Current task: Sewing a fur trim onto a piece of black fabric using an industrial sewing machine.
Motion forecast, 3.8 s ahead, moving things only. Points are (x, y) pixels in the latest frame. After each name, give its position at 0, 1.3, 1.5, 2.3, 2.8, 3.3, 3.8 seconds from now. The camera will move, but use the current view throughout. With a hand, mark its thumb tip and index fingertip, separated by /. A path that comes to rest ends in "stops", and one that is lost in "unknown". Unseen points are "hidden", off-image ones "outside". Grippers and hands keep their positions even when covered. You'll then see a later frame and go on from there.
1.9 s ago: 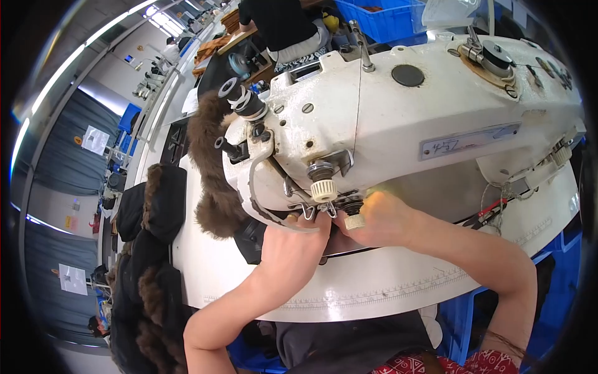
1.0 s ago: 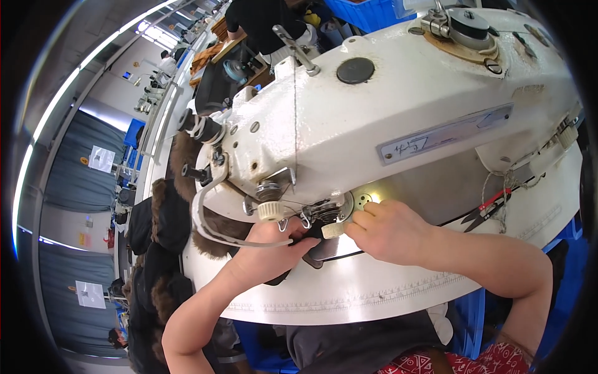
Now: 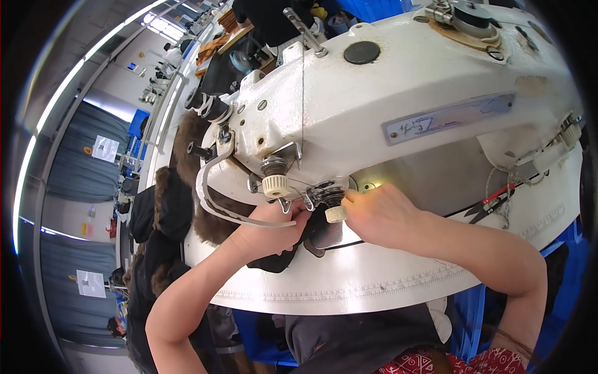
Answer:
black fabric piece with brown fur trim: (220, 217) (238, 202) (238, 200) (231, 206) (224, 222) (239, 206) (259, 200)
left hand: (307, 220)/(305, 224) (321, 216)/(323, 216) (320, 215)/(322, 214) (320, 216)/(311, 212) (324, 219)/(321, 215) (340, 244)/(338, 219) (351, 244)/(349, 226)
right hand: (356, 214)/(352, 208) (338, 219)/(341, 226) (331, 226)/(333, 225) (361, 235)/(364, 225) (317, 266)/(317, 237) (377, 249)/(369, 236) (385, 224)/(387, 222)

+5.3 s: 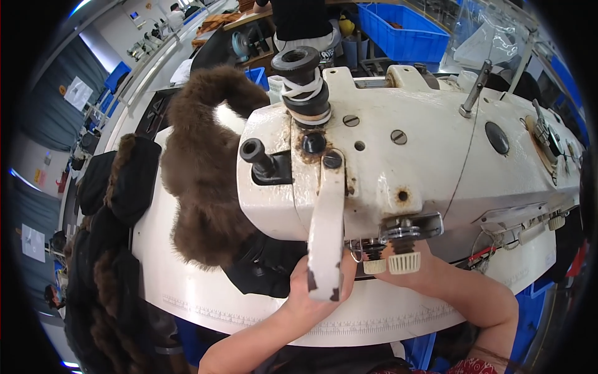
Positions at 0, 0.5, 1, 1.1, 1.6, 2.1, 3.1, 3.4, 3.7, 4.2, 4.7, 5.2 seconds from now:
black fabric piece with brown fur trim: (224, 206) (232, 194) (225, 197) (221, 220) (214, 259) (209, 249) (226, 202) (219, 186) (226, 176) (236, 191) (237, 173) (249, 179)
left hand: (343, 260)/(348, 254) (262, 288)/(279, 268) (290, 266)/(311, 235) (292, 292)/(313, 258) (295, 312)/(301, 262) (292, 312)/(288, 277) (289, 281)/(300, 253) (273, 249)/(291, 237) (274, 242)/(288, 232) (308, 264)/(242, 231) (287, 216)/(245, 198) (297, 232)/(255, 216)
right hand: (365, 253)/(371, 250) (351, 248)/(362, 247) (313, 314)/(312, 263) (319, 333)/(323, 284) (320, 325)/(317, 272) (324, 271)/(316, 258) (329, 258)/(319, 236) (340, 264)/(326, 242) (342, 272)/(324, 251) (342, 276)/(320, 255) (332, 274)/(315, 258) (333, 244)/(329, 227)

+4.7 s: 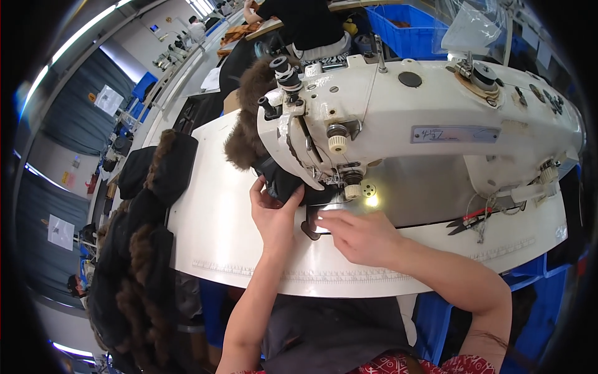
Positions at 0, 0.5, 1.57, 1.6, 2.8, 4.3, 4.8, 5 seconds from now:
black fabric piece with brown fur trim: (260, 154) (269, 158) (275, 156) (276, 155) (240, 170) (267, 165) (244, 205) (227, 194)
left hand: (300, 187)/(267, 176) (308, 200)/(274, 188) (311, 209)/(273, 195) (312, 210)/(274, 196) (301, 215)/(316, 208) (314, 226)/(322, 207) (312, 246)/(316, 227) (314, 228)/(315, 218)
right hand: (339, 238)/(323, 222) (338, 209)/(336, 197) (339, 213)/(340, 211) (340, 215)/(340, 212) (341, 233)/(354, 231) (354, 217)/(354, 205) (358, 234)/(358, 229) (355, 228)/(352, 221)

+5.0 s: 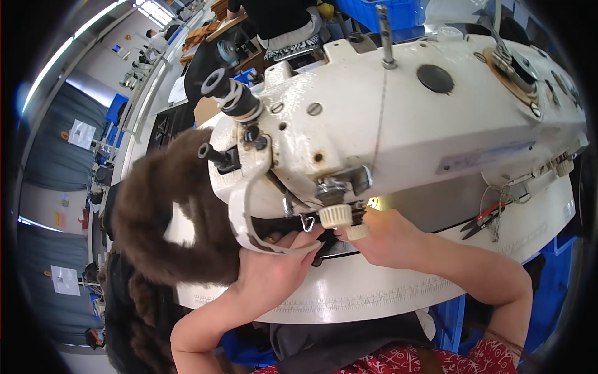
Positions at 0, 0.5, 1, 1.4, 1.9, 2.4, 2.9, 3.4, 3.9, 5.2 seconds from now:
black fabric piece with brown fur trim: (210, 229) (221, 220) (208, 239) (210, 237) (208, 232) (215, 223) (214, 217) (223, 222) (243, 201) (254, 197)
left hand: (314, 250)/(313, 240) (315, 244)/(311, 237) (307, 247)/(303, 237) (304, 243)/(306, 228) (305, 240)/(305, 233) (304, 234)/(302, 226) (317, 239)/(317, 229) (329, 253)/(329, 238) (335, 252)/(338, 242) (348, 259)/(344, 251)
right hand: (359, 239)/(355, 233) (347, 236)/(342, 226) (346, 270)/(333, 252) (345, 271)/(328, 245) (342, 277)/(322, 253) (333, 293)/(322, 263) (309, 286)/(313, 250) (360, 298)/(361, 286) (363, 222)/(365, 220) (371, 242)/(368, 238)

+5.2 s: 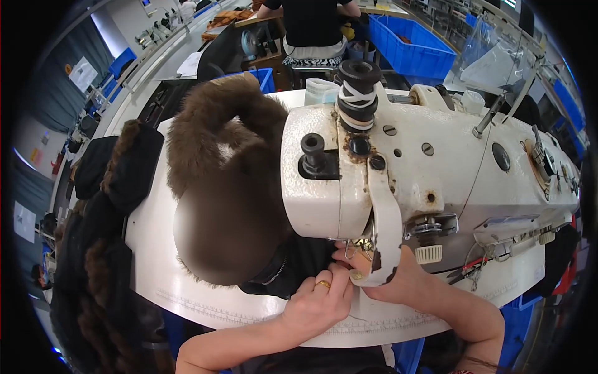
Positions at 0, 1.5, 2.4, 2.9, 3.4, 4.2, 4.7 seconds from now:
black fabric piece with brown fur trim: (250, 201) (249, 203) (261, 198) (260, 204) (243, 202) (226, 206) (250, 201)
left hand: (335, 285)/(333, 277) (328, 279)/(332, 267) (327, 279)/(333, 259) (332, 282)/(335, 267) (327, 292)/(328, 281) (332, 285)/(345, 273) (330, 277)/(335, 280)
right hand: (358, 273)/(356, 268) (376, 262)/(379, 261) (351, 267)/(345, 259) (357, 272)/(341, 256) (360, 272)/(367, 271) (360, 269)/(358, 262) (347, 265)/(335, 251)

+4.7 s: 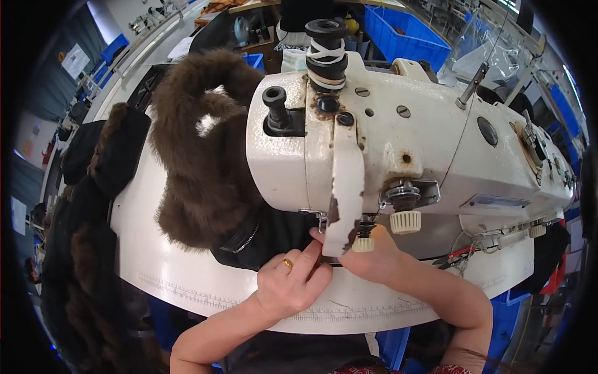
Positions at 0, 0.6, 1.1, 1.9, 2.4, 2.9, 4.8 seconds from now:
black fabric piece with brown fur trim: (234, 182) (238, 186) (232, 187) (217, 178) (215, 171) (217, 158) (199, 181)
left hand: (314, 261)/(318, 265) (318, 273)/(317, 271) (320, 271)/(318, 266) (314, 263)/(321, 246) (298, 277)/(310, 272) (286, 241)/(304, 224) (258, 219)/(284, 210)
right hand: (331, 251)/(320, 236) (349, 261)/(336, 250) (348, 266)/(342, 260) (352, 256)/(355, 256) (335, 244)/(342, 241) (321, 223)/(320, 219) (272, 225)/(283, 202)

